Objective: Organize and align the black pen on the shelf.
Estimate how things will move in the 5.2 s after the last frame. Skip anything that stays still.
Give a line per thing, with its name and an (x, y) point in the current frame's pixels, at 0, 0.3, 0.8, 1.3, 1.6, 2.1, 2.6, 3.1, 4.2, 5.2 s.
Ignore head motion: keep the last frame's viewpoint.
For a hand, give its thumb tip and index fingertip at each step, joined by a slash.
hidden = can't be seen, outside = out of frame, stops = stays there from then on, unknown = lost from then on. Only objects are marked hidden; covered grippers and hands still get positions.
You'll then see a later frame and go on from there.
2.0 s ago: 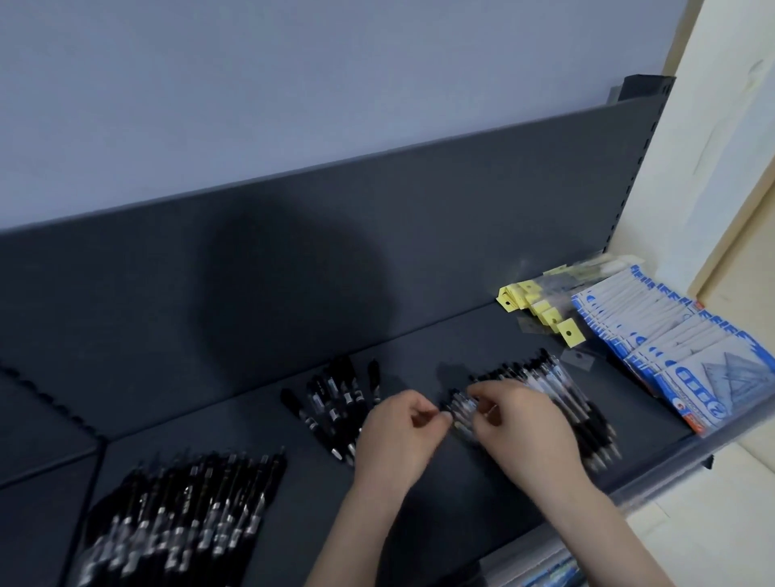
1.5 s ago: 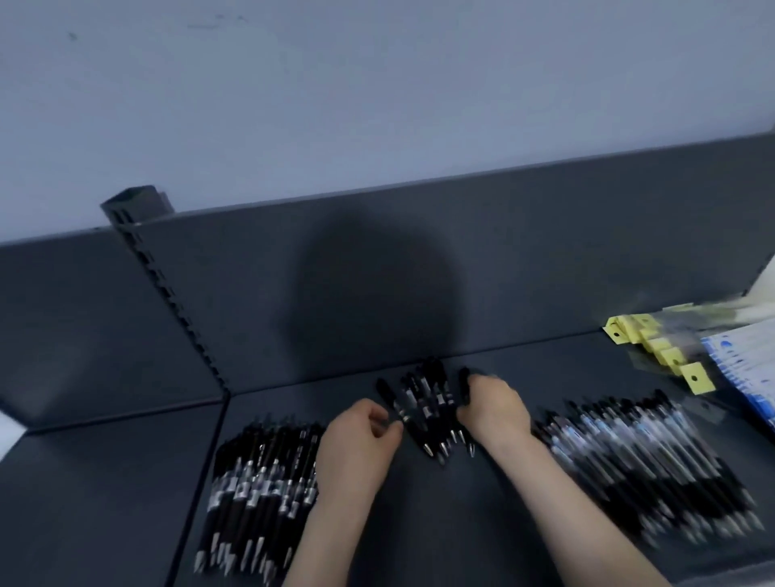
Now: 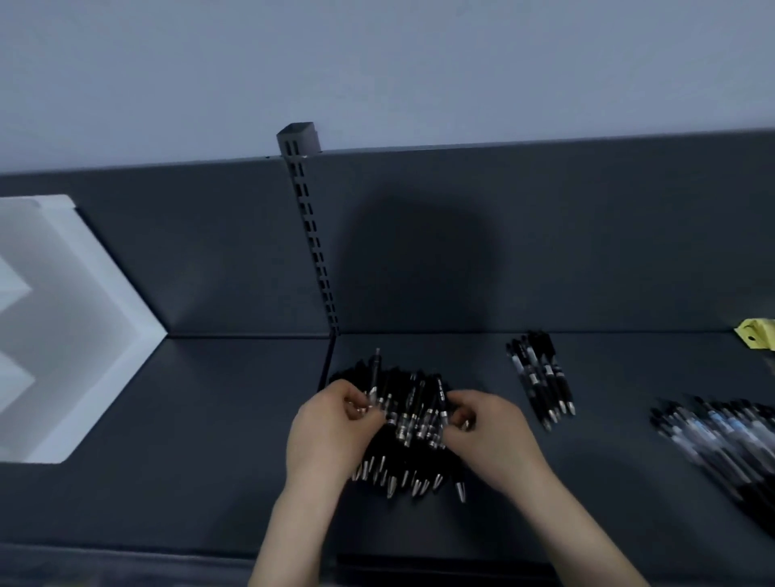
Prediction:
black pen: (373, 393) (371, 417) (368, 418) hidden hidden hidden hidden hidden hidden hidden
black pen: (447, 430) (420, 433) (424, 431) hidden hidden hidden hidden hidden hidden hidden
black pen: hidden hidden hidden hidden (534, 370) (548, 376) (478, 377) (377, 416) hidden hidden
black pen: hidden hidden hidden (557, 373) (563, 376) (594, 386) (511, 409) (426, 421) hidden hidden
black pen: hidden hidden hidden hidden hidden (565, 369) (565, 369) (565, 369) (562, 370) (501, 470)
left hand: (376, 405)/(372, 405) (375, 405)/(369, 404) (370, 396)/(361, 387) (499, 386)/(490, 378) (540, 379)/(530, 373) (555, 380)/(542, 392) (480, 392)/(475, 403) (373, 417)/(371, 426) (493, 400)/(486, 406) (470, 369)/(464, 367)
right hand: (445, 424)/(437, 385) (427, 422)/(429, 399) (434, 421)/(437, 386) (571, 373)/(559, 366) (567, 382)/(564, 376) (603, 394)/(590, 382) (513, 418)/(501, 384) (434, 433)/(427, 410) (575, 388)/(571, 383) (526, 411)/(521, 393)

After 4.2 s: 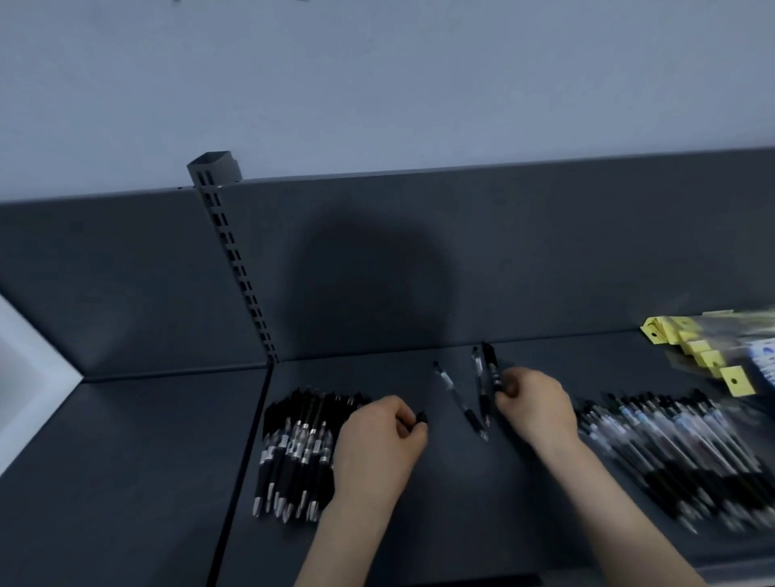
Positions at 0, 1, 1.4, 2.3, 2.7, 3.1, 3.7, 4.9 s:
black pen: (495, 379) (441, 486) (441, 486) (441, 486) (441, 486) (441, 486) (441, 486) (418, 486)
clear pen with black grip: (460, 399) (460, 399) (470, 410) (626, 441) (666, 452) hidden hidden hidden
clear pen with black grip: (481, 385) (481, 385) (481, 383) (645, 433) (721, 454) hidden hidden hidden
bunch of black pens: hidden hidden hidden hidden hidden hidden (285, 454) (263, 446)
left hand: (424, 418)/(417, 424) (404, 388)/(398, 387) (463, 378)/(445, 380) (621, 424)/(616, 444) (669, 434)/(654, 449) (611, 438)/(599, 435) (399, 448)/(396, 443) (279, 449)/(260, 451)
right hand: (505, 396)/(502, 391) (458, 425)/(455, 407) (484, 386)/(488, 385) (671, 465)/(644, 421) (741, 461)/(711, 432) (679, 468)/(658, 429) (595, 471)/(581, 457) (388, 454)/(403, 428)

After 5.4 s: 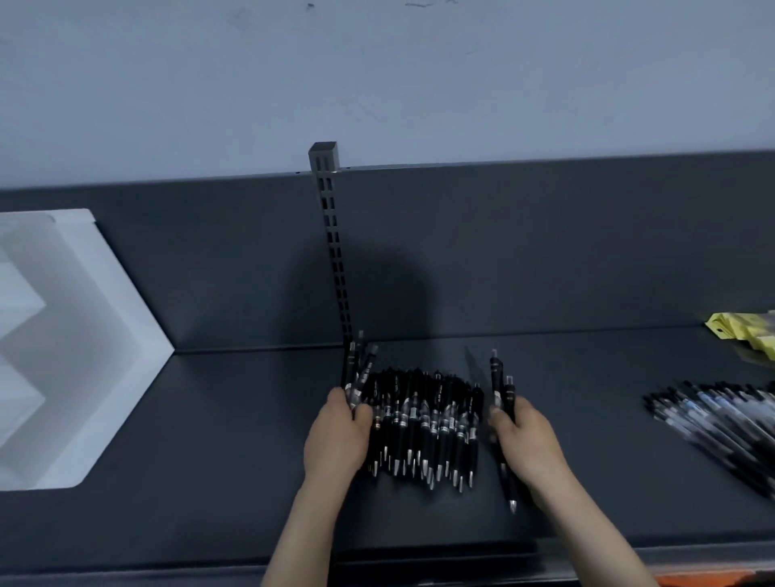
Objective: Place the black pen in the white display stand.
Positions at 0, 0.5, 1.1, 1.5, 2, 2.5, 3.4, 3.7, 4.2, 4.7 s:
black pen: (511, 424) (497, 386) (361, 425) (164, 536) outside outside outside outside outside outside
bunch of black pens: (356, 385) (314, 388) (115, 566) outside outside outside outside outside outside outside
black pen: (498, 405) (476, 348) (323, 405) (87, 530) outside outside outside outside outside outside
left hand: (358, 405)/(359, 411) (326, 393)/(343, 401) (143, 558)/(183, 556) outside outside outside outside outside outside outside
right hand: (495, 405)/(492, 417) (478, 365)/(463, 371) (336, 423)/(321, 436) (122, 552)/outside outside outside outside outside outside outside

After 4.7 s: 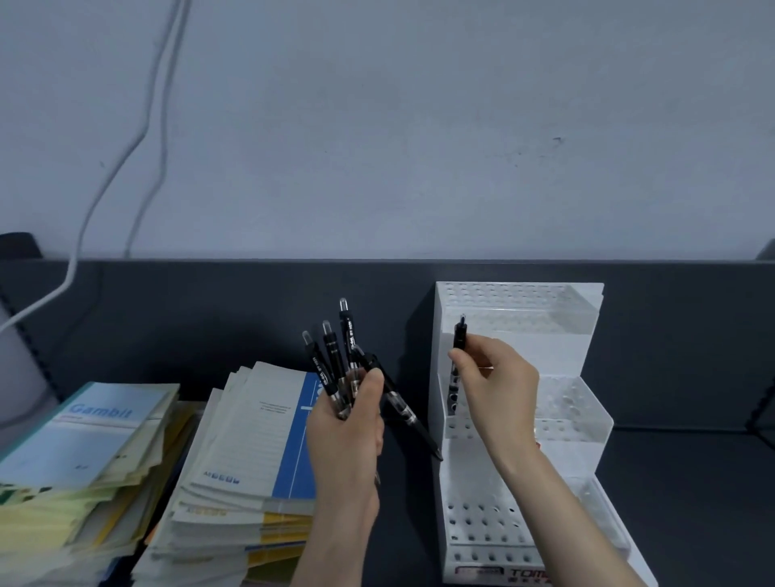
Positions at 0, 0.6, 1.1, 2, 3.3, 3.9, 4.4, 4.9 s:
bunch of black pens: (335, 367) (359, 366) (361, 376) (429, 397) (380, 402) (404, 402) (380, 406) (379, 399)
black pen: (401, 405) (470, 361) (465, 360) (460, 368) stops
black pen: hidden (375, 355) (377, 385) (466, 385) (456, 380) stops
black pen: hidden hidden hidden (438, 387) (392, 393) (422, 394) (526, 334) (473, 363)
left hand: (377, 373)/(374, 396) (389, 371)/(399, 372) (370, 382)/(385, 388) (439, 410)/(456, 419) (390, 407)/(404, 409) (411, 412)/(429, 418) (404, 410)/(418, 416) (376, 406)/(406, 412)
right hand: (454, 350)/(452, 335) (459, 364)/(460, 350) (454, 364)/(461, 361) (459, 373)/(458, 370) (454, 359)/(462, 367) (460, 392)/(460, 385) (538, 316)/(550, 318) (475, 343)/(482, 346)

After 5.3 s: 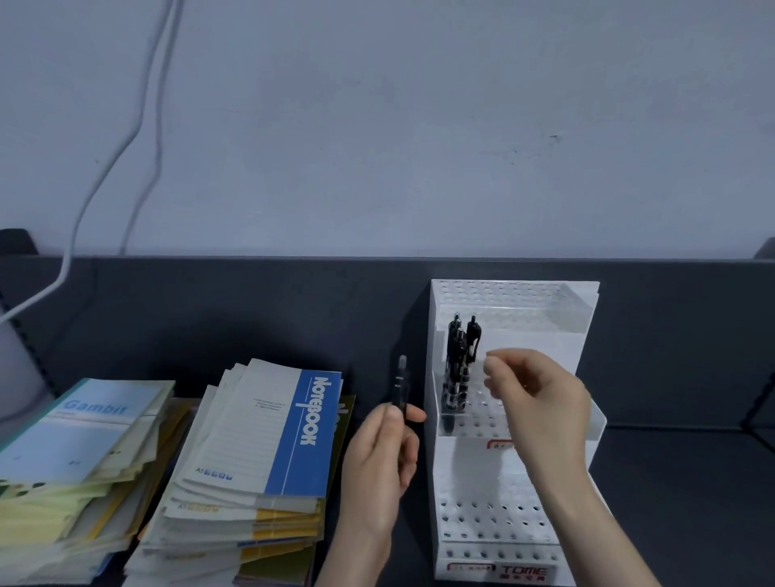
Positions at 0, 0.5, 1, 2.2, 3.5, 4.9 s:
bunch of black pens: (401, 393) (505, 352) (470, 364) (472, 379) hidden hidden
left hand: (395, 406)/(425, 418) (431, 428)/(436, 434) (415, 434)/(409, 409) (580, 509)/(573, 471) outside outside
right hand: (488, 358)/(486, 363) (536, 320)/(543, 313) (475, 341)/(475, 337) (659, 551)/(693, 479) outside outside

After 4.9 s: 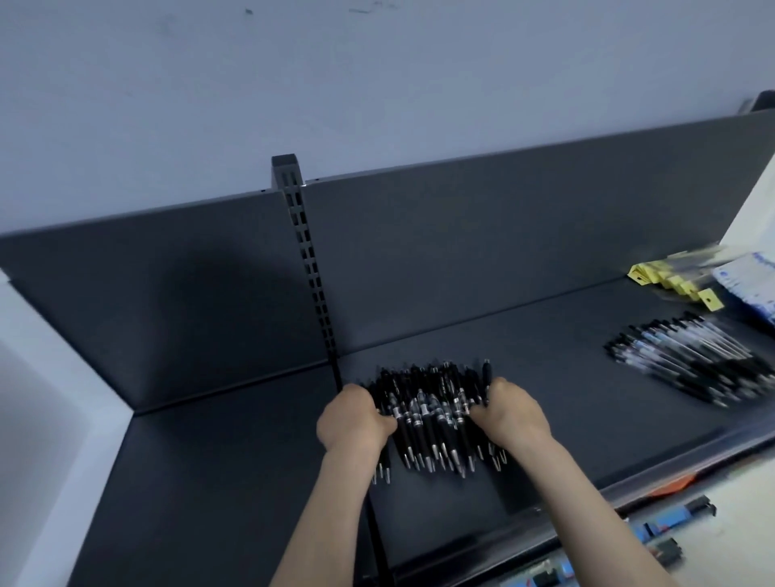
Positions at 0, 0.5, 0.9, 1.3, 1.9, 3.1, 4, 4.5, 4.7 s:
bunch of black pens: (379, 430) (365, 405) (329, 375) (220, 466) outside outside outside outside outside
black pen: (482, 418) (484, 405) (422, 340) (289, 410) outside outside outside outside outside
black pen: (490, 411) (493, 399) (435, 335) (308, 399) outside outside outside outside outside
left hand: (383, 417)/(363, 410) (371, 398)/(364, 413) (348, 372)/(350, 382) (254, 438)/(260, 453) outside outside outside outside outside
right hand: (480, 404)/(493, 401) (490, 396)/(493, 396) (429, 348)/(419, 358) (302, 421)/(295, 427) outside outside outside outside outside

